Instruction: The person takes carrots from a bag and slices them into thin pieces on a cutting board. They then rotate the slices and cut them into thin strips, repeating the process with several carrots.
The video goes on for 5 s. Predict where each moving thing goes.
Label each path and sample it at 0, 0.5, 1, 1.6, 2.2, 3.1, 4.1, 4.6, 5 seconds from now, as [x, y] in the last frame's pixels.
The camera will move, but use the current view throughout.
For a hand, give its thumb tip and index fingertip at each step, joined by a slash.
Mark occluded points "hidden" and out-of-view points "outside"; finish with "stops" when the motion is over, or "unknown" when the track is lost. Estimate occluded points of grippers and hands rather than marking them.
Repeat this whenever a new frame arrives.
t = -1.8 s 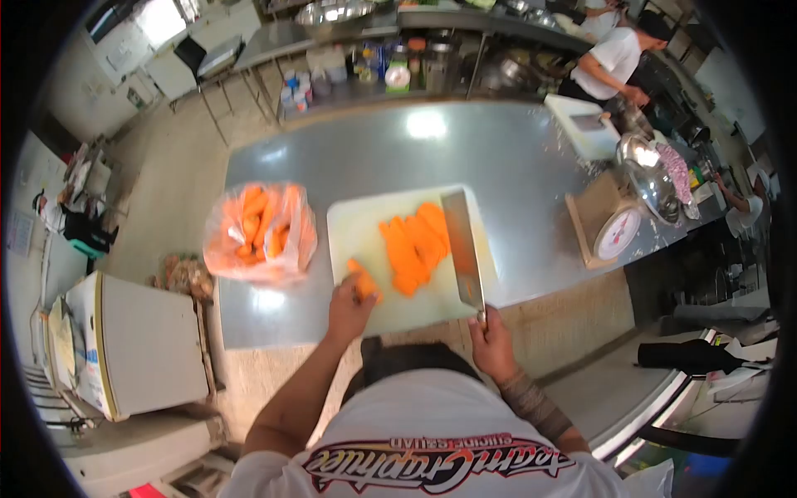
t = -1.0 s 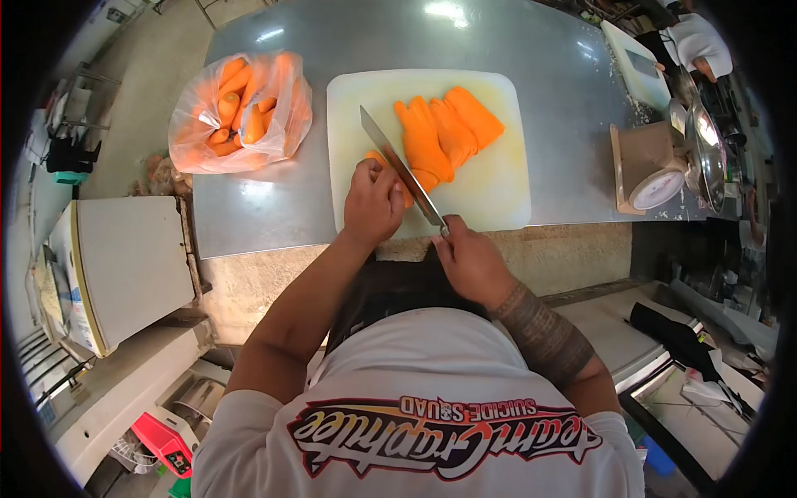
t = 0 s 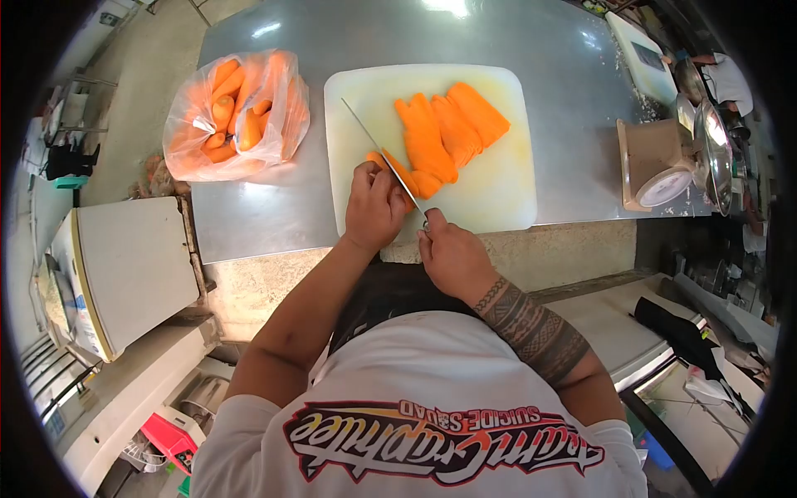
steel cleaver with wooden handle: [386, 162] [402, 177] [389, 169] [379, 162] [375, 160] [372, 167] [374, 182] [379, 193] [384, 203]
left hand: [396, 192]/[393, 177] [387, 212]/[383, 184] [388, 212]/[383, 176] [387, 211]/[380, 179] [385, 209]/[379, 185] [384, 208]/[378, 194] [377, 206]/[375, 196] [377, 206]/[371, 202] [378, 207]/[375, 203]
right hand: [421, 237]/[433, 231] [442, 248]/[452, 239] [429, 244]/[441, 237] [420, 236]/[432, 232] [418, 235]/[430, 229] [415, 241]/[426, 237] [419, 254]/[433, 247] [424, 263]/[435, 257] [428, 275]/[441, 271]

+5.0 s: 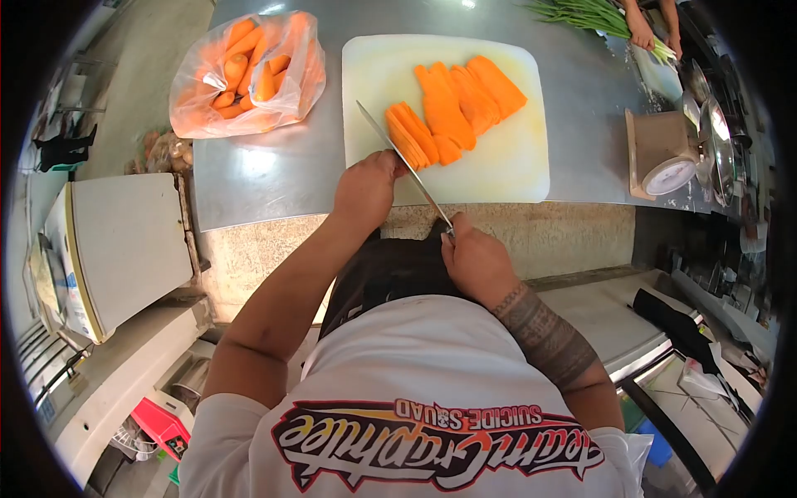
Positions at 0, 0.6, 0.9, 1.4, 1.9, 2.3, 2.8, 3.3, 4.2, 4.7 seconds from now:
steel cleaver with wooden handle: [403, 163] [462, 141] [562, 170] [488, 141] [499, 156] [498, 154] [512, 158] [504, 155] [482, 141] [480, 129]
peeled carrot: [410, 137] [412, 136] [424, 148] [402, 111] [409, 116] [409, 123] [420, 153] [420, 153] [420, 153] hidden
pile of carrot slices: [468, 101] [468, 101] [468, 101] [477, 89] [477, 91] [477, 91] [479, 94] [476, 95] [474, 97] [476, 86]
left hand: [396, 168]/[392, 165] [404, 167]/[397, 167] [428, 136]/[434, 102] [448, 143]/[466, 118] [467, 166]/[477, 149] [458, 170]/[468, 159] [448, 124]/[459, 115] [442, 128]/[448, 121] [446, 125]/[464, 101] [459, 122]/[480, 107]
right hand: [447, 239]/[460, 235] [488, 252]/[498, 230] [523, 240]/[532, 228] [401, 181]/[423, 172] [436, 205]/[451, 196] [433, 202]/[447, 193] [460, 211]/[465, 204] [446, 202]/[452, 195] [403, 170]/[416, 169] [402, 158]/[414, 159]

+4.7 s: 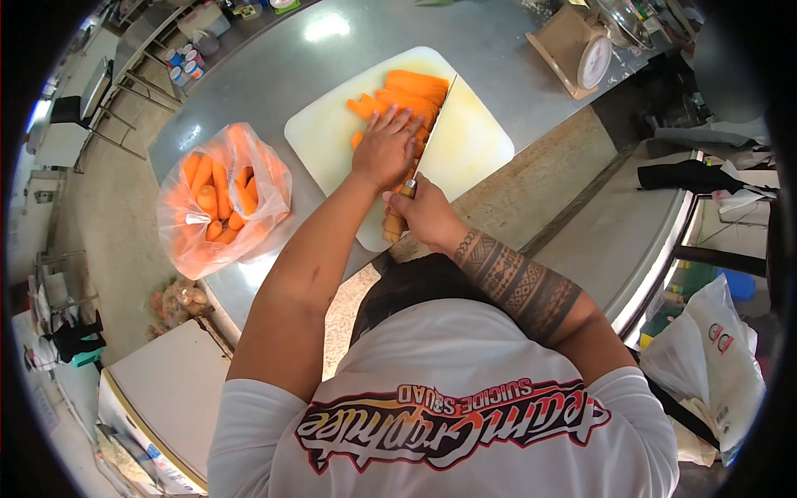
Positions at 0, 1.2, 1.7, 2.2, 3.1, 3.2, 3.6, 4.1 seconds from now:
steel cleaver with wooden handle: [431, 134] [466, 150] [468, 152] [470, 152] [476, 68] [472, 68] [461, 67] [473, 78]
left hand: [411, 139]/[418, 117] [391, 204]/[385, 187] [396, 208]/[390, 194] [390, 188]/[383, 179] [384, 128]/[367, 116] [391, 128]/[368, 116] [419, 132]/[390, 112] [421, 127]/[389, 108]
right hand: [388, 195]/[396, 189] [461, 212]/[462, 208] [467, 216]/[468, 212] [471, 217]/[471, 211] [520, 118]/[505, 104] [519, 112]/[503, 100] [508, 111]/[492, 97] [506, 128]/[496, 118]

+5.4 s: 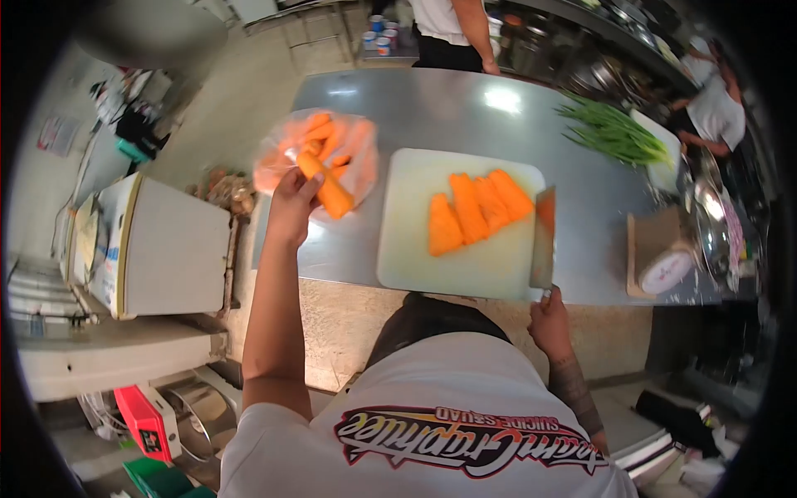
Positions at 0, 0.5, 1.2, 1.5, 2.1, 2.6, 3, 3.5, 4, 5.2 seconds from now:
steel cleaver with wooden handle: [544, 242] [556, 250] [419, 225] [416, 223] [406, 216] [406, 218] [407, 224] [412, 235] [404, 224] [401, 228]
peeled carrot: [324, 184] [407, 235] [407, 234] [408, 234] [408, 233] [408, 234] [397, 236] [405, 238] stops
left hand: [318, 173]/[317, 166] [411, 240]/[391, 215] [408, 253]/[394, 225] [407, 245]/[410, 232] [404, 244]/[410, 229] [406, 245]/[408, 231] [400, 249]/[401, 232] [398, 259]/[405, 233] stops
right hand: [536, 305]/[543, 287] [546, 303]/[546, 295] [435, 288]/[444, 276] [428, 286]/[439, 276] [418, 275]/[430, 274] [418, 280]/[429, 281] [414, 284]/[423, 286] [423, 300]/[437, 298] [417, 289]/[429, 289] [414, 292]/[427, 292]

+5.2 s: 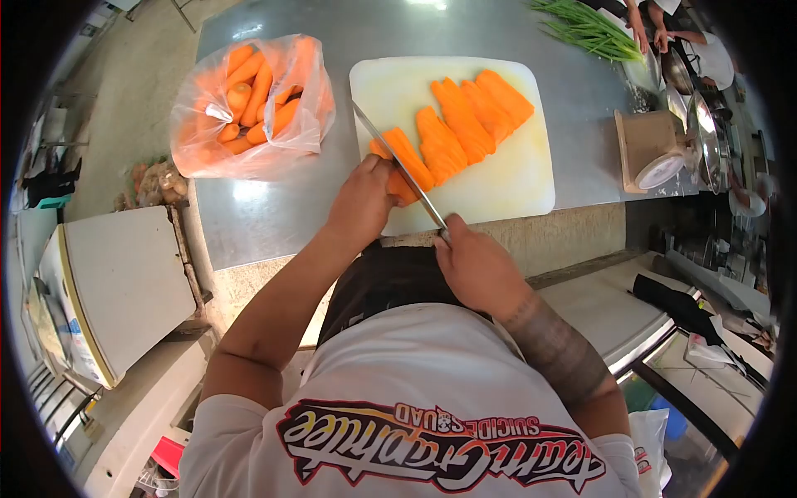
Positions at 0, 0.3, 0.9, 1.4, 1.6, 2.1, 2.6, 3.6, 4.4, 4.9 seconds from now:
steel cleaver with wooden handle: [398, 164] [390, 153] [391, 160] [386, 157] [396, 168] [392, 169] [389, 174] [509, 162] [468, 166] [531, 206]
peeled carrot: [398, 168] [398, 166] [398, 165] [402, 165] [403, 165] [403, 166] [404, 167] [406, 164] [423, 171] [430, 179]
left hand: [398, 199]/[392, 170] [397, 200]/[389, 172] [395, 199]/[390, 177] [394, 197]/[387, 177] [394, 197]/[387, 176] [388, 195]/[385, 178] [384, 194]/[383, 186] [387, 186]/[384, 174] [425, 163]/[434, 127] [427, 161]/[434, 123]
right hand: [439, 243]/[453, 238] [427, 225]/[440, 221] [427, 237]/[442, 234] [420, 229]/[433, 224] [433, 247]/[446, 242] [426, 249]/[442, 243] [424, 253]/[439, 247] [489, 258]/[497, 239] [378, 195]/[397, 197] [510, 266]/[511, 261]

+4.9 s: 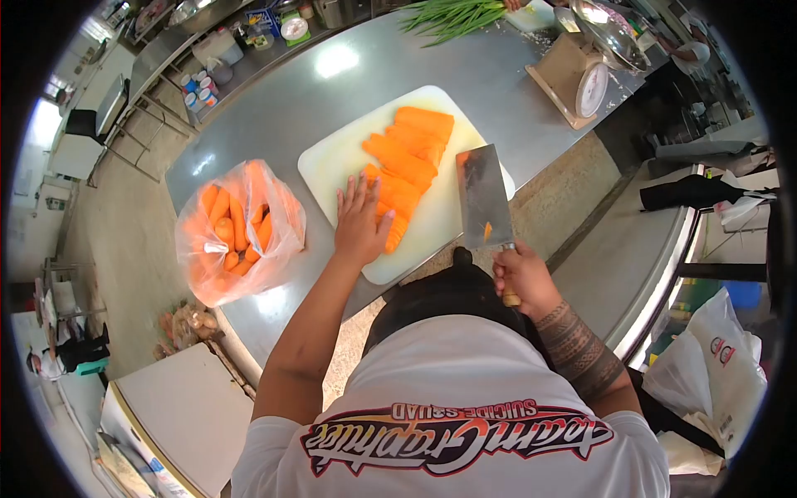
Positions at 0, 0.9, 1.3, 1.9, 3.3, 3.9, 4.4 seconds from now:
steel cleaver with wooden handle: [484, 199] [479, 117] [477, 131] [487, 106] [455, 109] [432, 104] [442, 98]
peeled carrot: [392, 225] [395, 209] stops
white cutting board: [405, 181] [415, 169] [415, 179] [420, 173] stops
left hand: [388, 211]/[377, 179] [347, 246]/[324, 241] [358, 259]/[336, 253] [465, 123]/[433, 103] [430, 128]/[417, 118] [426, 131]/[409, 122] [425, 134]/[412, 130]
right hand: [494, 257]/[495, 252] [521, 168]/[513, 155] [523, 174]/[516, 163] [524, 157]/[521, 151] [511, 127]/[509, 118] [480, 119]/[480, 113] [494, 112]/[490, 104]

